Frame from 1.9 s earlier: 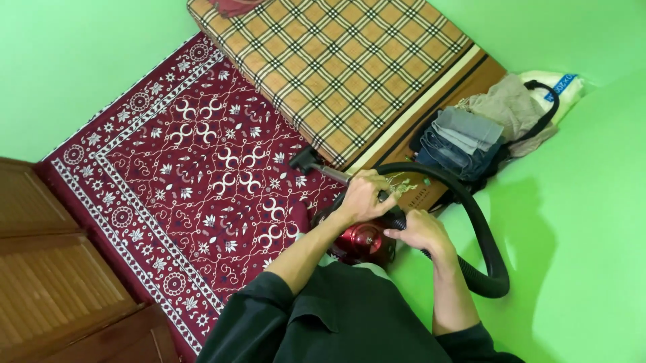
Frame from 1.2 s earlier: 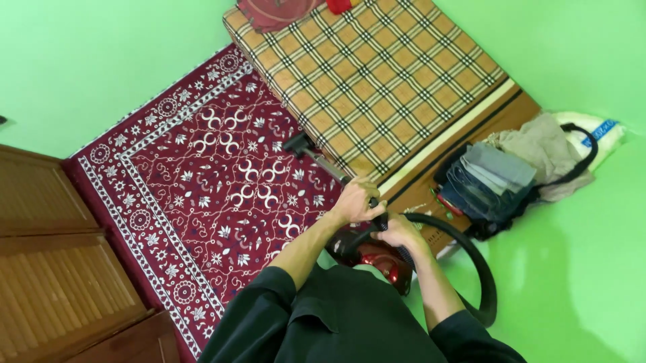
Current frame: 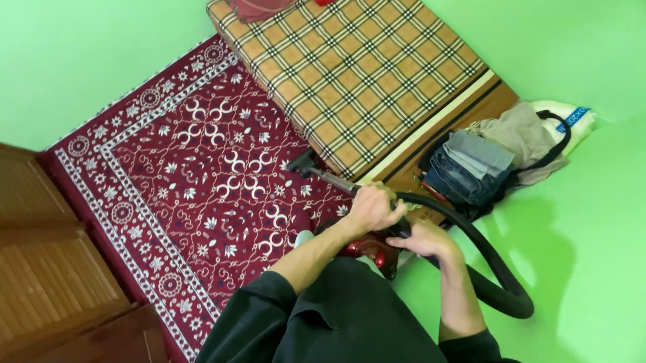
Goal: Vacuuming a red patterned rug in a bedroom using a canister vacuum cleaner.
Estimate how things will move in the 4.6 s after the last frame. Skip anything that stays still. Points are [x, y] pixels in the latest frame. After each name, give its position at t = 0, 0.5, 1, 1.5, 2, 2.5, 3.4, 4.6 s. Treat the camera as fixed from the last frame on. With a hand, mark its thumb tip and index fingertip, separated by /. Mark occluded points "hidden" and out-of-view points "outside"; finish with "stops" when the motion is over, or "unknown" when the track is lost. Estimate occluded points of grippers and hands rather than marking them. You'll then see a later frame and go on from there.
vacuum wand with floor nozzle and black hose: [345, 185] [339, 178] [276, 130] [278, 134] [327, 184] [335, 181] [304, 145] [296, 153]
left hand: [401, 204]/[387, 211] [389, 194]/[377, 200] [313, 164]/[305, 168] [317, 167]/[307, 172] [372, 216]/[355, 220] [384, 211]/[365, 215] [346, 175]/[334, 181] [338, 178]/[324, 184]
right hand: [385, 244]/[400, 231] [380, 231]/[387, 211] [305, 183]/[311, 175] [308, 193]/[319, 183] [358, 249]/[372, 235] [375, 242]/[387, 232] [352, 214]/[355, 201] [333, 216]/[346, 206]

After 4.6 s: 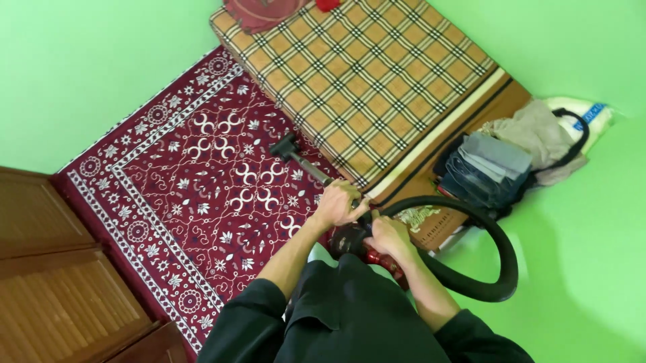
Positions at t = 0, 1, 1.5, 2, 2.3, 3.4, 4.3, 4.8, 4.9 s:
vacuum wand with floor nozzle and black hose: [323, 177] [321, 216] [355, 260] [332, 236] [303, 199] [299, 200] [341, 233] [269, 179] [265, 179]
left hand: [368, 203]/[353, 208] [371, 249]/[356, 252] [405, 286]/[388, 289] [378, 268]/[363, 271] [347, 238]/[334, 239] [340, 241]/[327, 241] [393, 258]/[377, 264] [310, 209]/[299, 215] [304, 210]/[294, 215]
right hand: [365, 241]/[376, 229] [365, 294]/[377, 283] [398, 336]/[412, 323] [369, 314]/[383, 303] [333, 271]/[349, 259] [331, 277]/[343, 264] [401, 296]/[403, 271] [313, 246]/[319, 230] [302, 247]/[313, 228]

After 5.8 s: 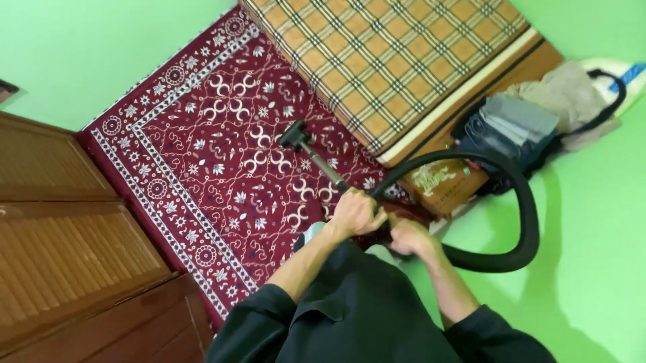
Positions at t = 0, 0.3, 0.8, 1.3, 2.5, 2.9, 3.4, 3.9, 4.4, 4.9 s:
vacuum wand with floor nozzle and black hose: [336, 179] [358, 192] [332, 154] [267, 115] [342, 208] [338, 200] [293, 154] [263, 134] [282, 164] [327, 214]
left hand: [381, 213]/[367, 217] [407, 218]/[391, 224] [384, 167]/[368, 177] [309, 141]/[300, 149] [386, 239]/[371, 245] [386, 231]/[369, 237] [333, 187]/[321, 193] [301, 166]/[292, 171] [323, 196]/[313, 200] [379, 245]/[368, 247]
right hand: [392, 251]/[399, 246] [407, 263]/[415, 236] [377, 208]/[384, 184] [298, 175]/[316, 163] [382, 277]/[392, 252] [381, 268]/[388, 240] [325, 220]/[337, 205] [295, 198]/[311, 191] [319, 231]/[336, 224] [369, 287]/[386, 265]

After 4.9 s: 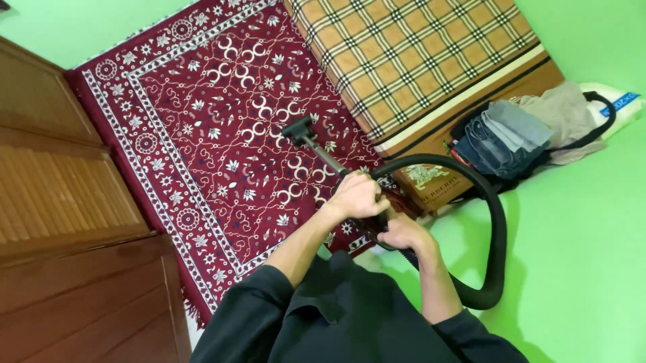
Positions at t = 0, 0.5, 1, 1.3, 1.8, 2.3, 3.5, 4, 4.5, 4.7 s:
vacuum wand with floor nozzle and black hose: [338, 167] [330, 153] [282, 94] [276, 85] [310, 138] [353, 161] [267, 99] [308, 160] [325, 166] [317, 149]
left hand: [386, 202]/[374, 205] [376, 185]/[362, 189] [321, 130]/[310, 135] [315, 125]/[304, 130] [350, 176]/[337, 177] [410, 188]/[395, 190] [303, 136]/[292, 140] [347, 197]/[335, 197] [378, 194]/[365, 197] [370, 173]/[357, 177]
right hand: [370, 240]/[387, 226] [364, 220]/[378, 214] [306, 160]/[324, 161] [296, 153]/[314, 155] [340, 209]/[356, 204] [408, 221]/[419, 216] [295, 166]/[310, 166] [348, 235]/[357, 226] [370, 234]/[384, 221] [363, 215]/[377, 199]

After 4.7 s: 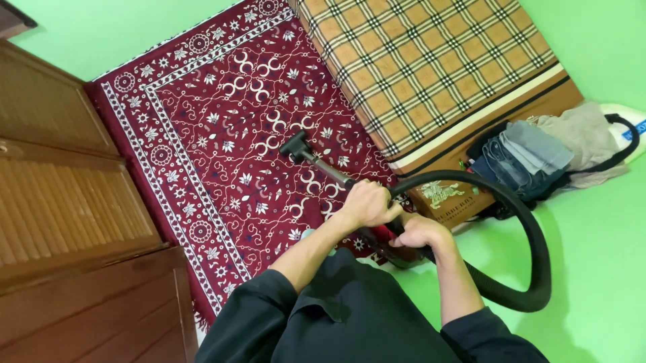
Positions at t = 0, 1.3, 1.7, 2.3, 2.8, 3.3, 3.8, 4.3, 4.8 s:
vacuum wand with floor nozzle and black hose: [342, 179] [306, 170] [334, 207] [311, 178] [284, 137] [302, 165] [336, 216] [325, 205] [276, 145]
left hand: [397, 207]/[382, 209] [347, 207]/[335, 208] [379, 248]/[365, 248] [350, 215]/[338, 218] [319, 177]/[310, 180] [341, 202]/[330, 204] [377, 254]/[366, 256] [369, 242]/[355, 243] [311, 185]/[304, 186]
right hand: [389, 249]/[401, 230] [339, 239]/[351, 230] [371, 289]/[382, 260] [343, 254]/[354, 236] [310, 213]/[327, 210] [335, 246]/[345, 235] [371, 298]/[386, 281] [360, 289]/[377, 279] [302, 224]/[320, 221]

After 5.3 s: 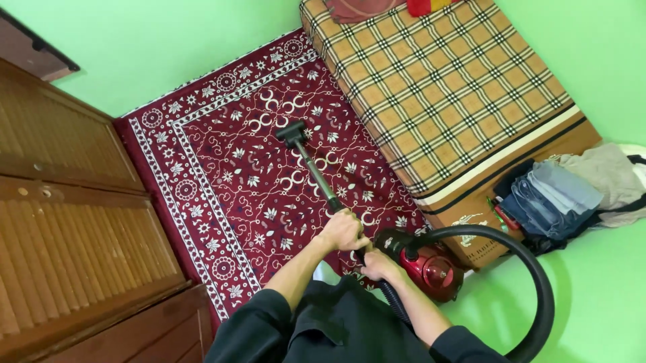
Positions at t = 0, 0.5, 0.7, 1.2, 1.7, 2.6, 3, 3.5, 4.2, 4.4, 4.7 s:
vacuum wand with floor nozzle and black hose: [327, 193] [347, 230] [369, 256] [398, 268] [340, 214] [334, 248] [366, 303] [366, 299] [298, 216] [294, 216] [298, 226]
left hand: [365, 239]/[355, 239] [390, 282]/[377, 277] [419, 307]/[404, 299] [458, 301]/[441, 297] [387, 248]/[375, 247] [376, 292]/[362, 288] [408, 346]/[393, 343] [414, 332]/[402, 330] [335, 260]/[324, 260] [330, 263]/[320, 263] [336, 271]/[326, 270]
right hand: [360, 274]/[370, 272] [386, 320]/[396, 313] [420, 355]/[428, 342] [465, 351]/[474, 333] [390, 292]/[399, 283] [373, 328]/[384, 320] outside outside/[422, 359] [321, 296]/[338, 292] [315, 296]/[333, 295] [319, 305]/[337, 296]

